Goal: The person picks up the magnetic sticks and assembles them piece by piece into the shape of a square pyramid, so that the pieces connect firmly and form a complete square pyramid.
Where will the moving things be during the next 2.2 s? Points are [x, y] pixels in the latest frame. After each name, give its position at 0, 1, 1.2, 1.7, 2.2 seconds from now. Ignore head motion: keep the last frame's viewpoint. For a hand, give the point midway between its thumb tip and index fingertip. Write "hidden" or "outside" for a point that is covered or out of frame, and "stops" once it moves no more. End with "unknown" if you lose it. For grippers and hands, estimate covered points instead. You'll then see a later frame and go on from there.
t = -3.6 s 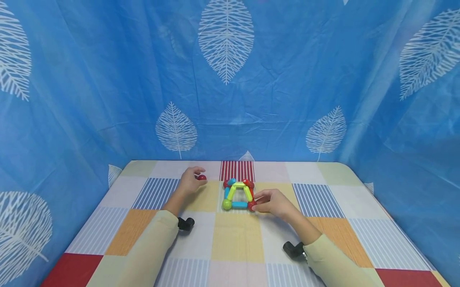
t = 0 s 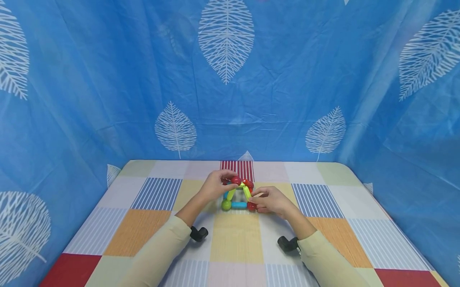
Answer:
left hand: [240, 181] [236, 185] [233, 188] [232, 191] [228, 199]
right hand: [251, 199] [249, 189] [247, 190] [248, 193] [250, 201]

